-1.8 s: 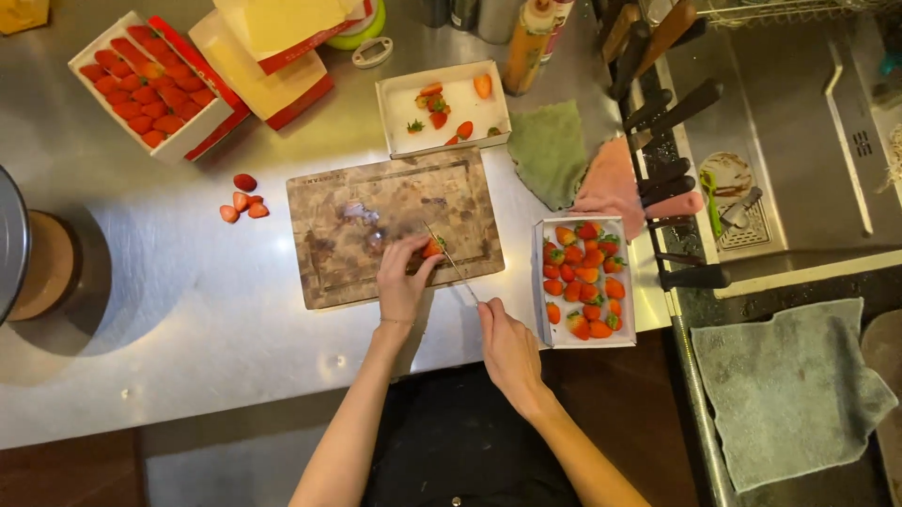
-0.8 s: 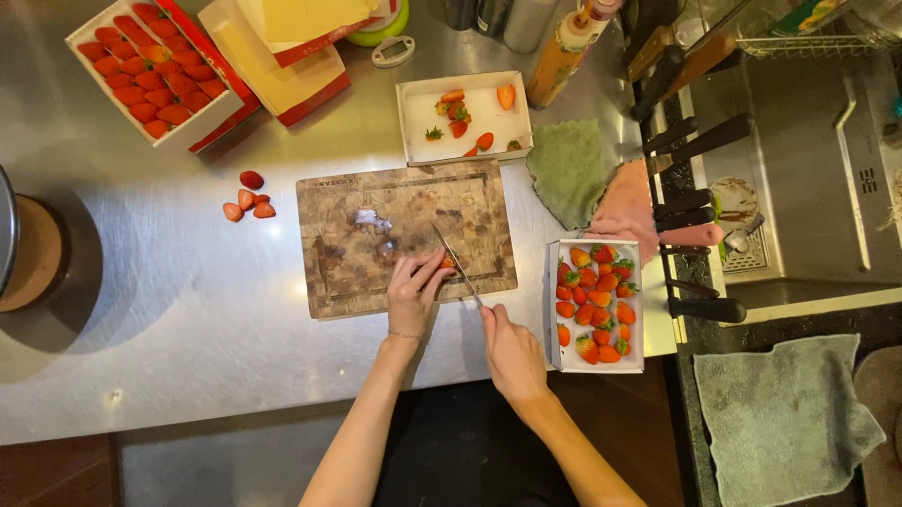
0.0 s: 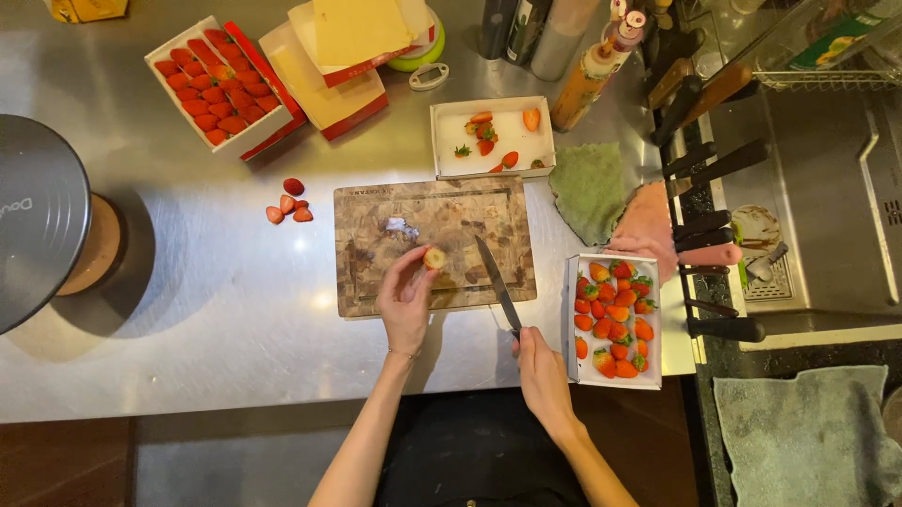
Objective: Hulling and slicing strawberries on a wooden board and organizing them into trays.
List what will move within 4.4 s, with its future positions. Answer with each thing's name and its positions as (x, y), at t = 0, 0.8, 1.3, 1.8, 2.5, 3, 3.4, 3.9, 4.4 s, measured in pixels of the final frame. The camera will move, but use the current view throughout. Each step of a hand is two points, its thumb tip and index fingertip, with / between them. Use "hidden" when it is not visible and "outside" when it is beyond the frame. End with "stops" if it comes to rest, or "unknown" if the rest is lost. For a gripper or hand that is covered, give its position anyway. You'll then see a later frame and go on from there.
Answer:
black-handled kitchen knife: (503, 293) (474, 311) (467, 297) (505, 305) (531, 225) (654, 338) (670, 361) (684, 354) (602, 316)
pale-fleshed strawberry: (434, 258) (438, 258) (441, 261) (424, 268) (442, 187) (454, 130) stops
red strawberry offcut: hidden hidden hidden (496, 271) (511, 161) (486, 110) stops
left hand: (435, 272)/(424, 252) (436, 269)/(431, 254) (436, 267)/(436, 254) (425, 283)/(416, 266) (524, 190)/(524, 177) (509, 145)/(496, 155) (605, 277)/(613, 275) (623, 308)/(625, 295) (548, 306)/(533, 283)
right hand: (529, 332)/(515, 356) (491, 341)/(502, 354) (478, 320)/(490, 333) (527, 340)/(520, 361) (523, 241)/(549, 242) (648, 342)/(638, 344) (656, 377)/(652, 387) (676, 371)/(671, 375) (631, 356)/(613, 380)

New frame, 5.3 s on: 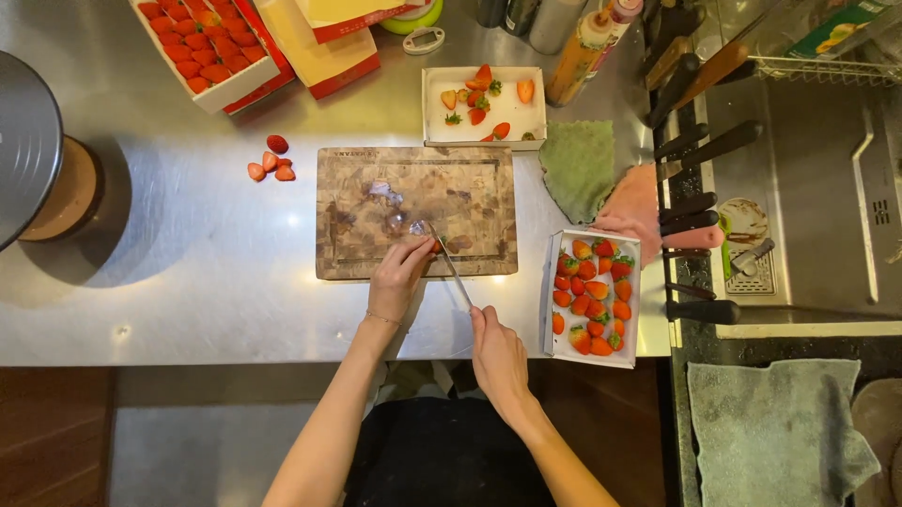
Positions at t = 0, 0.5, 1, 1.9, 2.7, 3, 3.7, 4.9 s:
black-handled kitchen knife: (459, 282) (441, 250) (436, 236) (451, 265) (461, 250) (468, 238) (621, 277) (665, 285)
small red strawberry: (434, 246) (431, 243) (412, 209) (409, 215) (329, 189) (292, 175) stops
left hand: (431, 256)/(436, 243) (429, 252)/(433, 238) (412, 220)/(408, 206) (409, 217)/(411, 208) (339, 192)/(326, 175) (434, 213)/(433, 187) (494, 141)/(493, 111) (586, 258)/(587, 247)
right hand: (477, 307)/(475, 332) (453, 273)/(457, 293) (456, 264)/(463, 287) (475, 283)/(471, 320) (472, 281)/(487, 290) (476, 272)/(501, 275) (605, 301)/(608, 310) (667, 322)/(627, 323)

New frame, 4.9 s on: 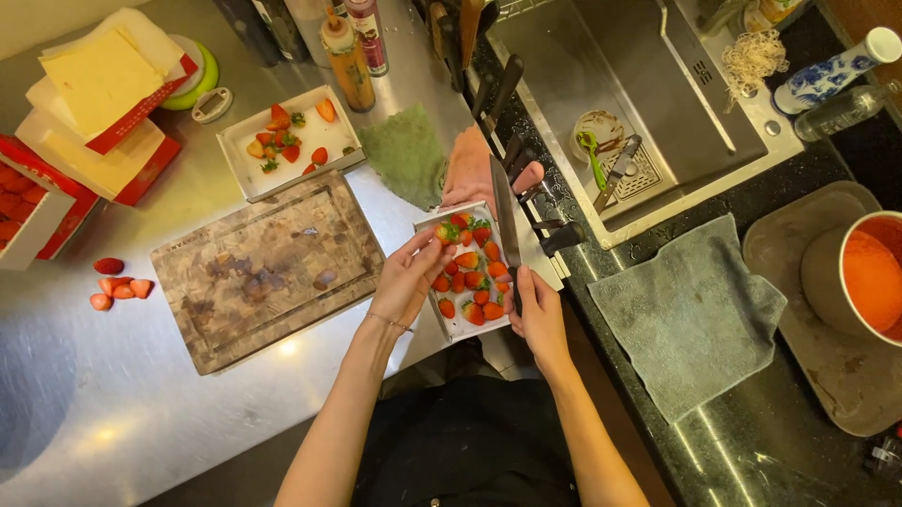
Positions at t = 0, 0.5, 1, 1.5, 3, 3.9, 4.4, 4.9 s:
black-handled kitchen knife: (509, 234) (527, 257) (514, 263) (413, 264) (320, 288) (313, 296) (310, 295) (341, 299)
red strawberry: hidden hidden hidden (343, 254) (283, 270) (283, 261) (282, 266) (275, 274)
left hand: (436, 241)/(441, 228) (438, 225)/(435, 213) (447, 275)/(452, 254) (348, 261)/(333, 245) (274, 276)/(264, 265) (274, 276)/(262, 264) (266, 270)/(261, 264) (264, 288)/(241, 277)
right hand: (522, 266)/(496, 282) (535, 285)/(514, 299) (521, 291)/(502, 307) (439, 295)/(423, 322) (339, 314)/(363, 323) (339, 327)/(361, 336) (324, 318)/(353, 327) (362, 328)/(380, 328)

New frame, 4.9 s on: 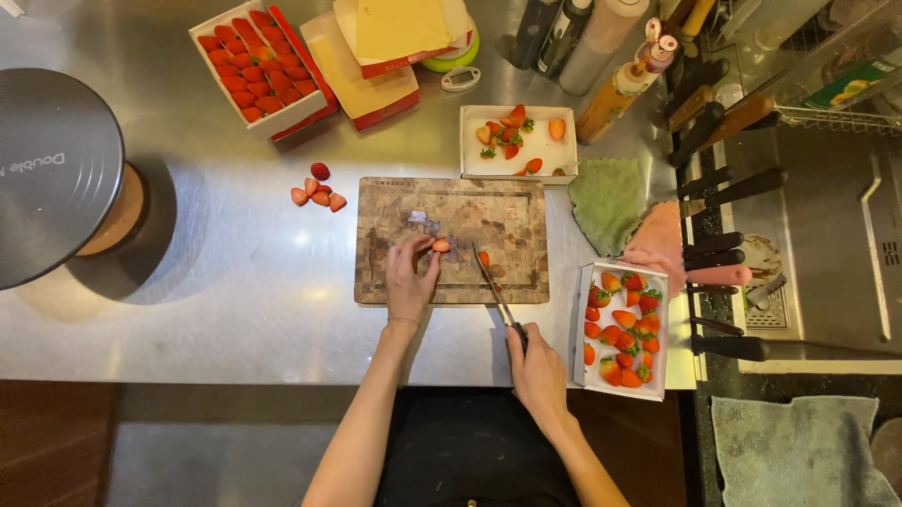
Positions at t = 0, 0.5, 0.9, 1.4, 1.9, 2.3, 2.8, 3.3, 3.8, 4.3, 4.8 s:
black-handled kitchen knife: (499, 297) (502, 299) (513, 289) (499, 292) (489, 264) (445, 271) (437, 281) (426, 260) (501, 254) (549, 191) (548, 264)
red strawberry: (441, 245) (437, 243) (437, 243) (437, 243) (414, 238) (411, 233) (407, 238) (392, 211) (374, 179) stops
strawberry half: (483, 258) (467, 265) (454, 271) (439, 271) (434, 242) (434, 242) (434, 242) (434, 242) (434, 242) (434, 242) (425, 229)
left hand: (438, 254)/(429, 237) (479, 267)/(476, 261) (430, 271)/(440, 261) (433, 266)/(440, 259) (396, 229)/(418, 234) (412, 238)/(411, 233) (414, 252)/(414, 237) (416, 249)/(416, 243) (434, 224)/(434, 207) (522, 169)/(527, 127) (421, 235)/(430, 223)
right hand: (510, 333)/(518, 340) (520, 333)/(538, 329) (514, 335)/(534, 329) (492, 332)/(506, 332) (487, 303)/(503, 300) (456, 306)/(454, 321) (445, 317)/(456, 329) (428, 289)/(446, 295) (498, 295)/(518, 295) (546, 229)/(569, 230) (545, 300)/(556, 303)

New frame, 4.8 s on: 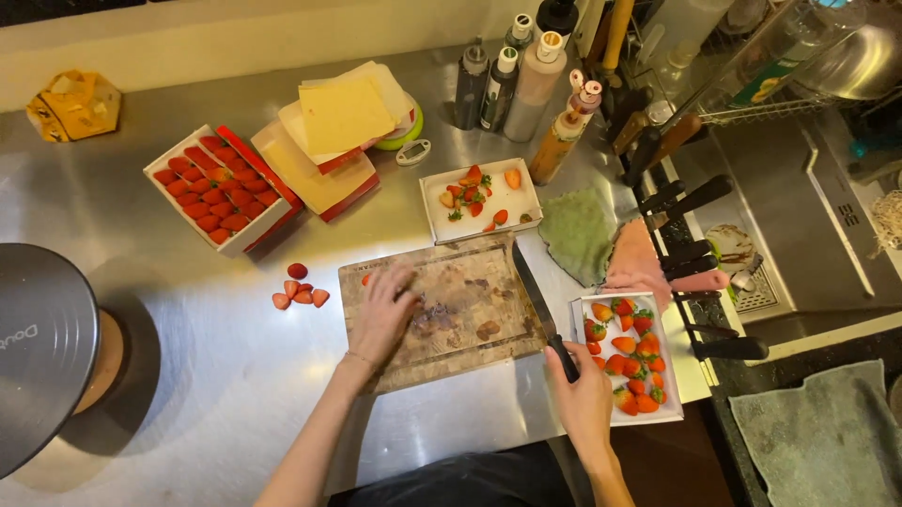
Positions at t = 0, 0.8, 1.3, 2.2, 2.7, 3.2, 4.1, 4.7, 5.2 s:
black-handled kitchen knife: (543, 313) (667, 378) (688, 370) (681, 369) (517, 345) (507, 352) (503, 348) (488, 341) (508, 357)
strawberry half: (416, 304) (364, 291) (331, 283) stops
red strawberry: hidden hidden (586, 355) (604, 334) (477, 322) (479, 323) (454, 310) (456, 308) (453, 316)
left hand: (414, 309)/(420, 296) (352, 265)/(348, 256) (580, 362)/(598, 348) (599, 331)/(600, 320) (478, 330)/(478, 315) (476, 330)/(481, 318) (465, 320)/(448, 300) (461, 322)/(455, 309) (456, 322)/(452, 311)
right hand: (550, 352)/(561, 348) (662, 423)/(661, 421) (676, 408)/(676, 415) (676, 411)/(663, 421) (544, 375)/(541, 399) (526, 383)/(533, 398) (527, 386)/(536, 398) (510, 377)/(523, 383) (533, 379)/(526, 413)

